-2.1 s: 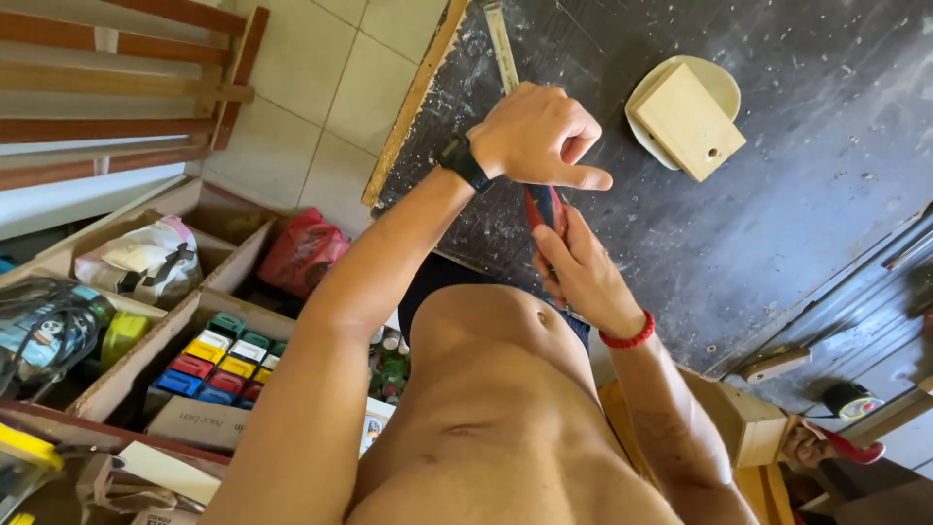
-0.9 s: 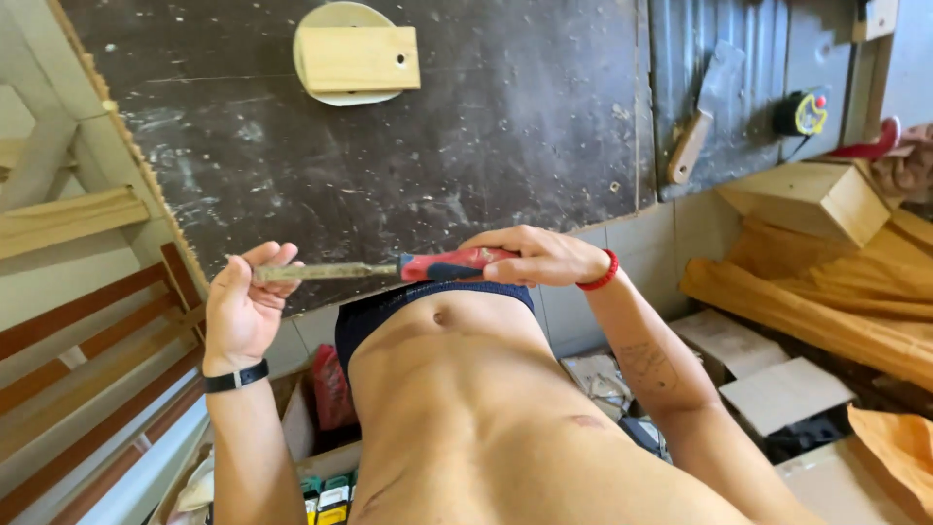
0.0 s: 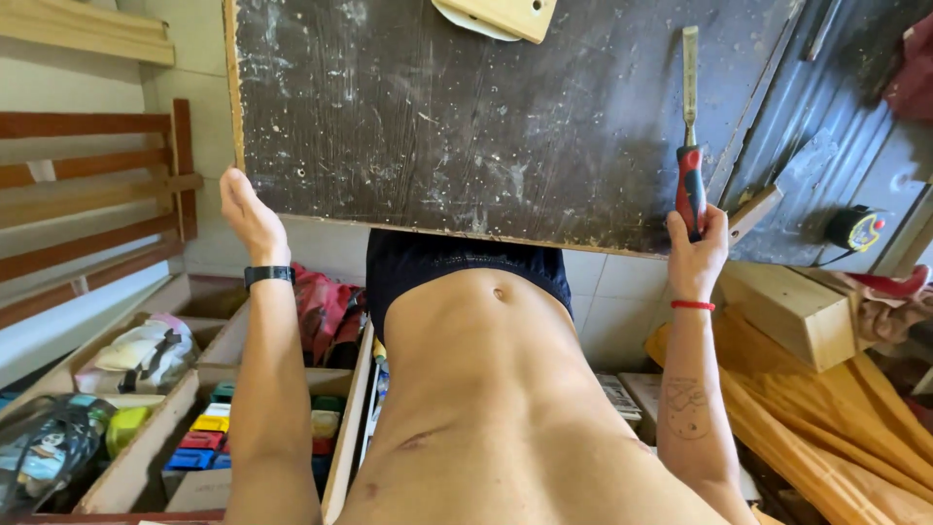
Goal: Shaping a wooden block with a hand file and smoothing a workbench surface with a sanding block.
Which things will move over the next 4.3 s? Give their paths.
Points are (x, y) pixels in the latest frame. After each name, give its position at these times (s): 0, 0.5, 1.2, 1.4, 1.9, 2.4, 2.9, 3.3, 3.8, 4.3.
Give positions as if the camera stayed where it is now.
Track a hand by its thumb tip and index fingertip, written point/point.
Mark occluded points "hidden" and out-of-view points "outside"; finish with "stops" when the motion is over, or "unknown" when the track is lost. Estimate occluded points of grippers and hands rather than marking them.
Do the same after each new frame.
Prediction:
chisel with red and black handle: (690, 140) (677, 114) stops
wooden sanding block with sandpaper disc: (499, 13) (499, 13) (411, 42) outside (320, 79) (295, 33) (290, 26) outside outside outside
left hand: (229, 175)/(240, 163) (209, 178)/(231, 160) (199, 174)/(215, 153) (205, 169)/(216, 154) (203, 161)/(216, 147) (191, 153)/(214, 144) stops
right hand: (675, 216)/(696, 209) (595, 133)/(641, 84) (388, 75)/(369, 33) (374, 31)/outside (308, 98)/(273, 73) (282, 38)/(237, 10) (285, 29)/outside outside outside outside

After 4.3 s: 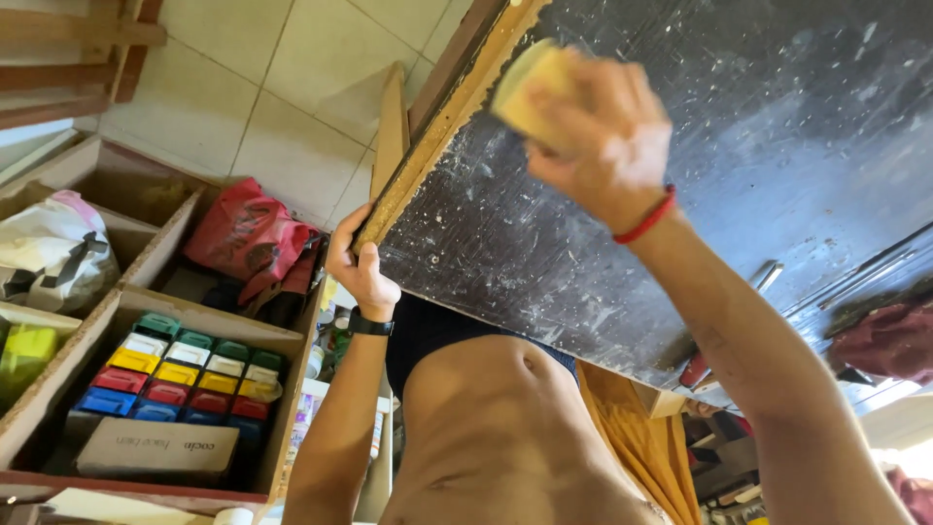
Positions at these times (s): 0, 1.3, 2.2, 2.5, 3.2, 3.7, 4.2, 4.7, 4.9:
wooden sanding block with sandpaper disc: (539, 95) (536, 103) (506, 162) (504, 165) (702, 400) (687, 431) (691, 444) (690, 403) (689, 449)
left hand: (366, 244)/(367, 209) (365, 243)/(366, 209) (370, 246)/(367, 210) (367, 250)/(367, 215) (452, 170)/(406, 101) (629, 190)/(673, 168) (326, 201)/(288, 163) (456, 370)/(454, 357) (618, 389)/(650, 380)
right hand: (536, 132)/(545, 90) (544, 130)/(538, 97) (505, 177)/(494, 167) (503, 195)/(500, 166) (708, 413)/(731, 395) (690, 443)/(715, 424) (729, 464)/(720, 429) (734, 445)/(706, 390) (737, 510)/(701, 434)

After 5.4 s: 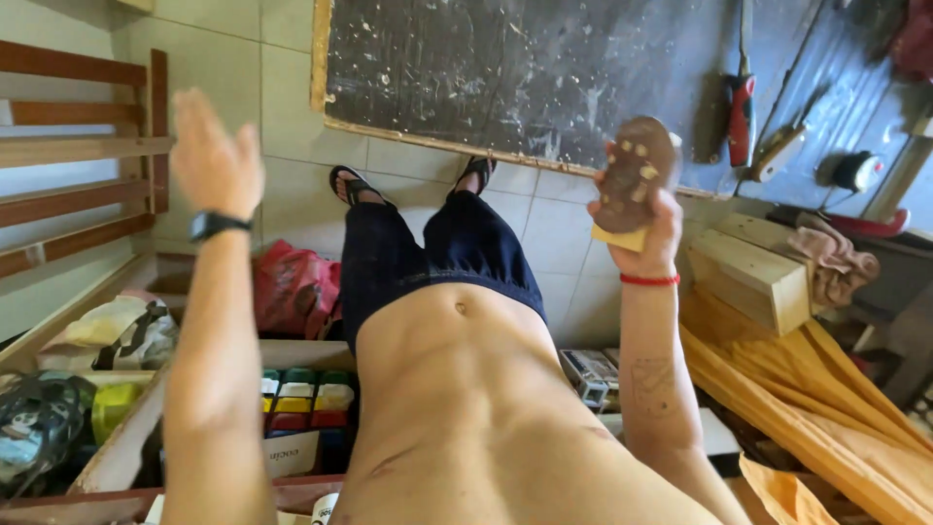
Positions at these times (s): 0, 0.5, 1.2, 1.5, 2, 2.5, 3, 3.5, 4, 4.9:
wooden sanding block with sandpaper disc: (636, 181) (542, 100) (544, 121) (544, 112) (491, 111) (481, 79) (478, 67) (496, 58) (514, 80) (492, 97)
left hand: (245, 124)/(192, 88) (320, 270)/(309, 261) (350, 265)/(343, 258) (349, 263)/(343, 254) (364, 239)/(360, 231) (334, 280)/(331, 273) (340, 278)/(337, 270) (340, 283)/(339, 275) stops
right hand: (654, 190)/(630, 147) (535, 133)/(540, 92) (551, 150)/(538, 117) (549, 145)/(538, 108) (501, 143)/(484, 111) (485, 112)/(474, 76) (481, 101)/(473, 66) (501, 89)/(492, 52) (518, 116)/(507, 81) (501, 130)/(490, 99)

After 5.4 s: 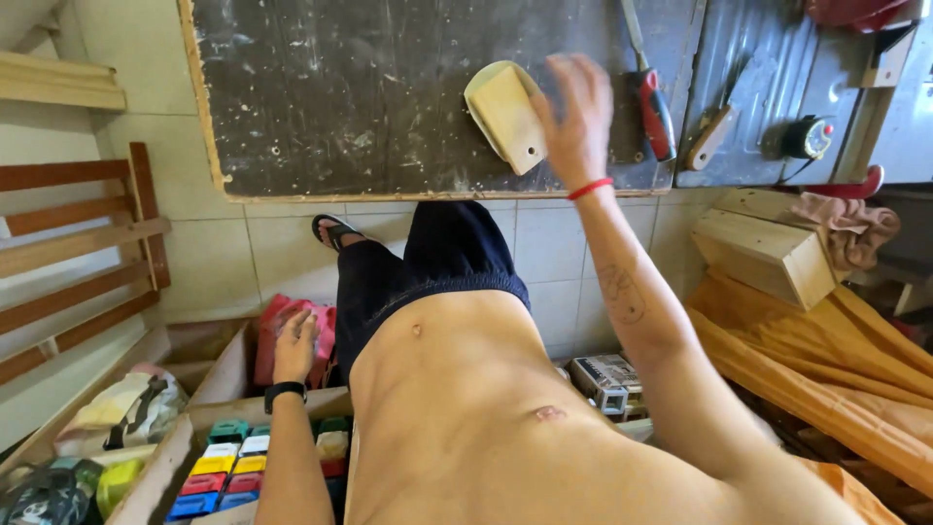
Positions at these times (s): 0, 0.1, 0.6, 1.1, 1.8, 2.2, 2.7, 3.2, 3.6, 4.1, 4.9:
chisel with red and black handle: (643, 66) (643, 66) (612, 99) (436, 219) (394, 185) (385, 175) stops
left hand: (311, 320)/(311, 310) (311, 316)/(309, 309) (349, 260)/(350, 244) (486, 215)/(481, 187) (471, 217)/(449, 224) (465, 210)/(443, 217) (469, 214)/(442, 220) (460, 212)/(437, 221) stops
right hand: (540, 93)/(549, 61) (623, 91)/(651, 50) (606, 160)/(623, 132) (475, 278)/(467, 247) (455, 281)/(447, 252) (446, 273)/(439, 245) (443, 270)/(440, 249) (437, 269)/(439, 250) (438, 272)/(439, 252) stops

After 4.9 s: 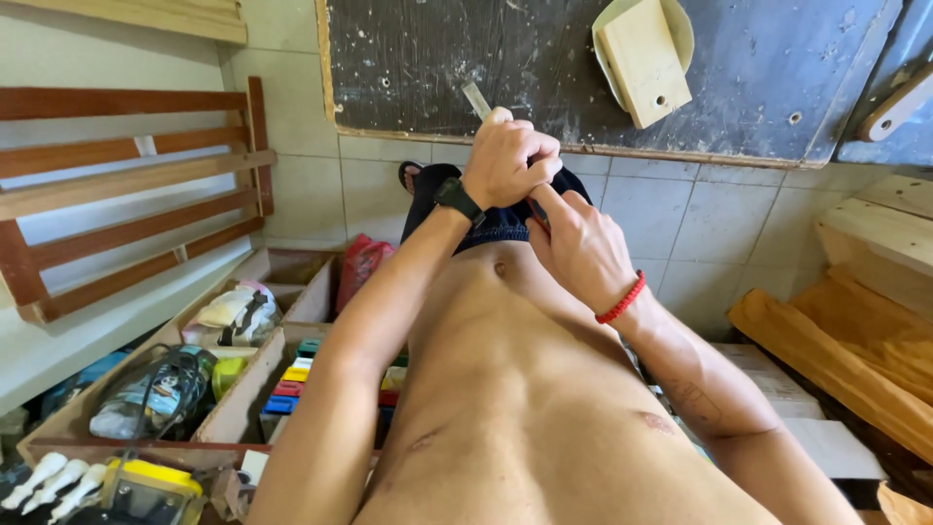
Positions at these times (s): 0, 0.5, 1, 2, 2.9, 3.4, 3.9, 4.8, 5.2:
chisel with red and black handle: (488, 117) (487, 111) (487, 116) (497, 113) (505, 104) (502, 110) stops

